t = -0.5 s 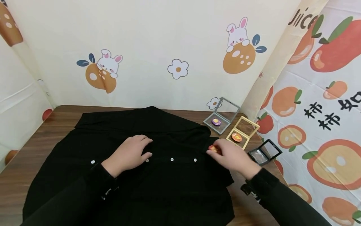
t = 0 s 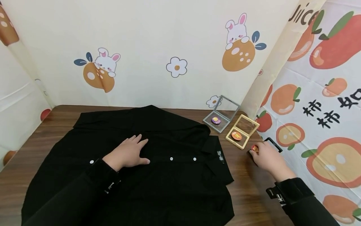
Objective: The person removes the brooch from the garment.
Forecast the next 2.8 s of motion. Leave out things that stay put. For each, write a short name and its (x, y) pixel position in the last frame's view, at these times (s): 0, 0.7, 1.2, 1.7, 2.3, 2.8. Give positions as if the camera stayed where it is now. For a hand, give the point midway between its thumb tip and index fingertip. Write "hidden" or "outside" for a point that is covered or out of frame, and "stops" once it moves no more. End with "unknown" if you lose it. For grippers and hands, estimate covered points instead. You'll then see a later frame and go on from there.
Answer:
right hand: (254, 151) (260, 155) stops

